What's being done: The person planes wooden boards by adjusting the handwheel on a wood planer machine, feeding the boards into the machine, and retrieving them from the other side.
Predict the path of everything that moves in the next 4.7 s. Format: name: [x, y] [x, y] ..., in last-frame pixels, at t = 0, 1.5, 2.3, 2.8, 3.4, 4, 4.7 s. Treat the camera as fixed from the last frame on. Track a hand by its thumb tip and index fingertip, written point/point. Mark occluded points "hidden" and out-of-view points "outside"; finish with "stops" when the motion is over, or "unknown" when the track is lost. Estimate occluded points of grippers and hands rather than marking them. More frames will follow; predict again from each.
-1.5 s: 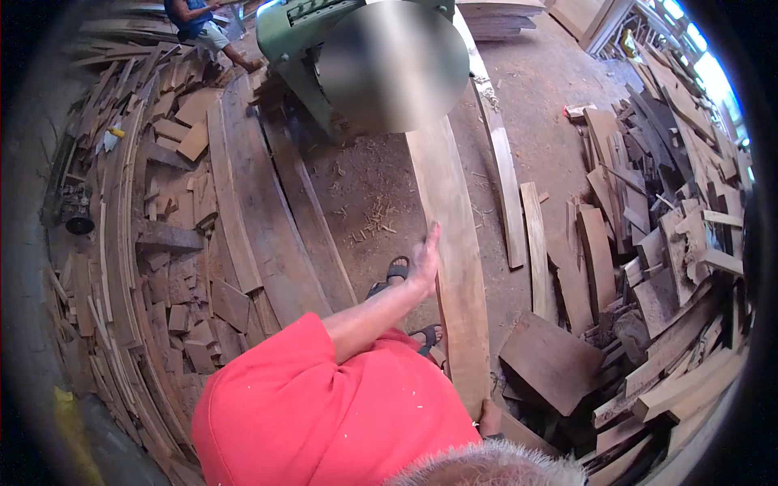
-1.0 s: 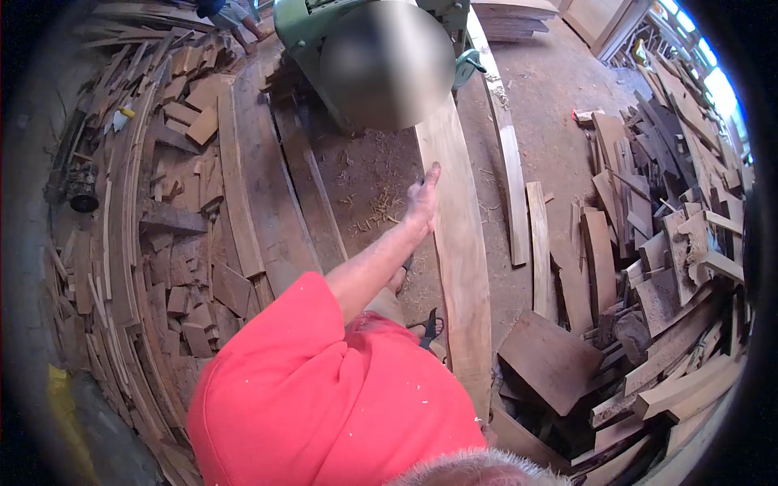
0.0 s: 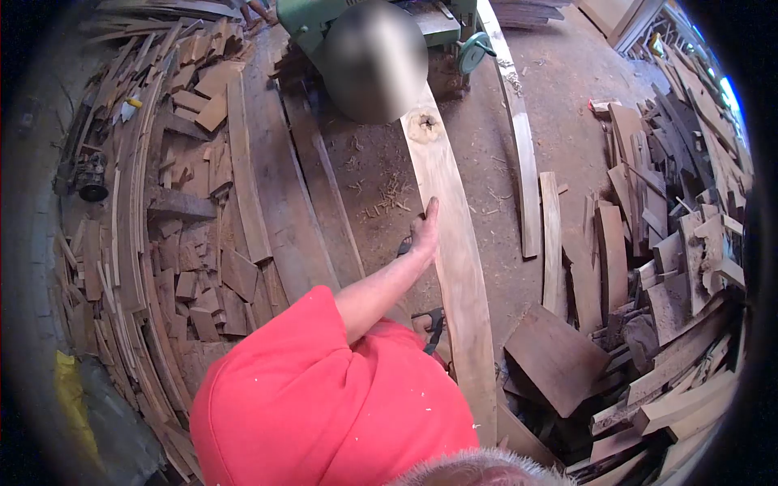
long pale wooden board with a knot: [461, 267] [463, 246] [461, 234] [459, 228] [453, 197] [447, 180] [443, 164]
left hand: [434, 200]/[436, 217] [457, 225]/[447, 236] [450, 192]/[442, 205] [445, 173]/[439, 188] [439, 150]/[431, 167] [432, 129]/[427, 146] [448, 175]/[441, 181]
right hand: [499, 438]/[493, 445] [511, 368]/[499, 383] [509, 341]/[500, 360] [509, 325]/[498, 347] [508, 300]/[499, 324] [503, 277]/[494, 304] [500, 251]/[493, 277]

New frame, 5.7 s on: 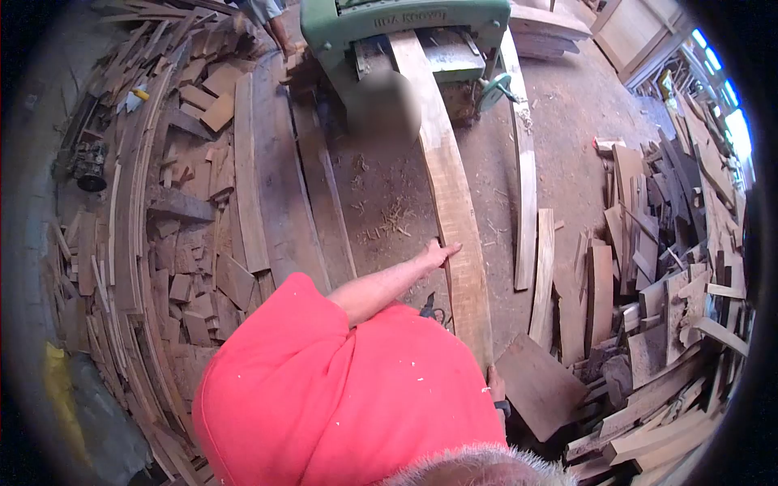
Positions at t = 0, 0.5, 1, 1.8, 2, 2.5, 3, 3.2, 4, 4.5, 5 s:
long pale wooden board with a knot: [458, 225] [456, 218] [454, 214] [456, 218] [458, 218] [457, 210] [459, 208] [457, 200] [445, 130] [440, 114] outside
left hand: [460, 245]/[453, 246] [458, 247]/[452, 249] [457, 252]/[450, 252] [461, 261]/[451, 262] [461, 260]/[452, 260] [458, 242]/[452, 246] [445, 240]/[444, 244] [407, 252]/[404, 259] [345, 232]/[343, 235] [325, 244]/[324, 253] [281, 191]/[284, 196]
right hand: [491, 367]/[487, 372] [490, 353]/[484, 363] [490, 337]/[485, 348] [490, 311]/[487, 319] [491, 306]/[487, 310] [491, 344]/[489, 346] [493, 341]/[490, 348] [493, 335]/[490, 342] [495, 306]/[493, 314] [497, 251]/[509, 246] [355, 36]/[348, 22]

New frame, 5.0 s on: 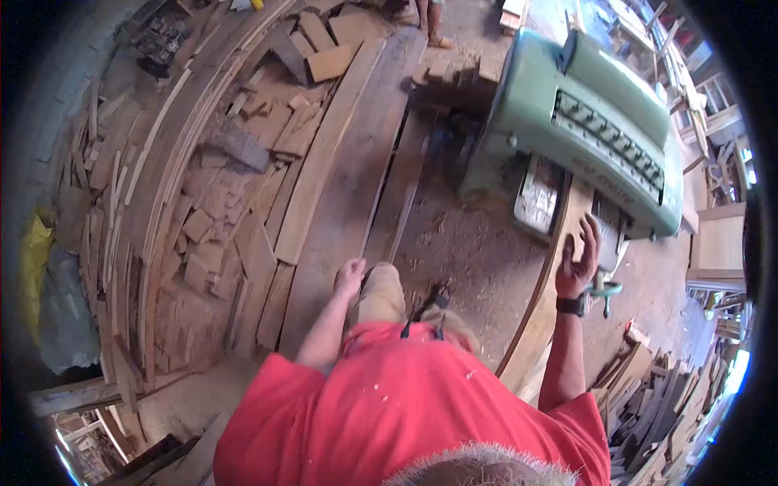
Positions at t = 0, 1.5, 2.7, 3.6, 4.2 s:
left hand: [362, 262]/[360, 263] [311, 103]/[310, 110] outside/[355, 2] outside outside
right hand: [571, 238]/[583, 220] [506, 53]/[528, 44] [545, 42]/[548, 47] [547, 44]/[553, 51] [546, 52]/[552, 55]

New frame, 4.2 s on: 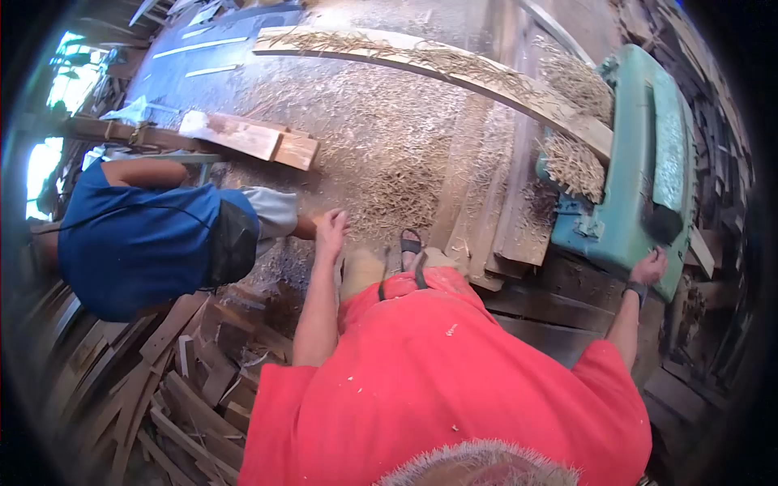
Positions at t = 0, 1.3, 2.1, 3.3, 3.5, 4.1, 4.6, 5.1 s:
long pale wooden board with a knot: [468, 70] [468, 70] [482, 88] [417, 65] [416, 67] [394, 56] [369, 55] [361, 69]
left hand: [342, 215]/[342, 215] [401, 61]/[401, 36] [440, 59]/[430, 49] [396, 39]/[383, 40] [389, 38]/[377, 42] [415, 38]/[398, 42] [392, 30]/[379, 37] [375, 28]/[362, 34]
right hand: [656, 251]/[659, 245] [595, 237]/[624, 237] [549, 201]/[572, 203] [413, 181]/[420, 192] [415, 185]/[421, 195] [427, 166]/[435, 174] [455, 161]/[454, 166] [503, 96]/[497, 104]

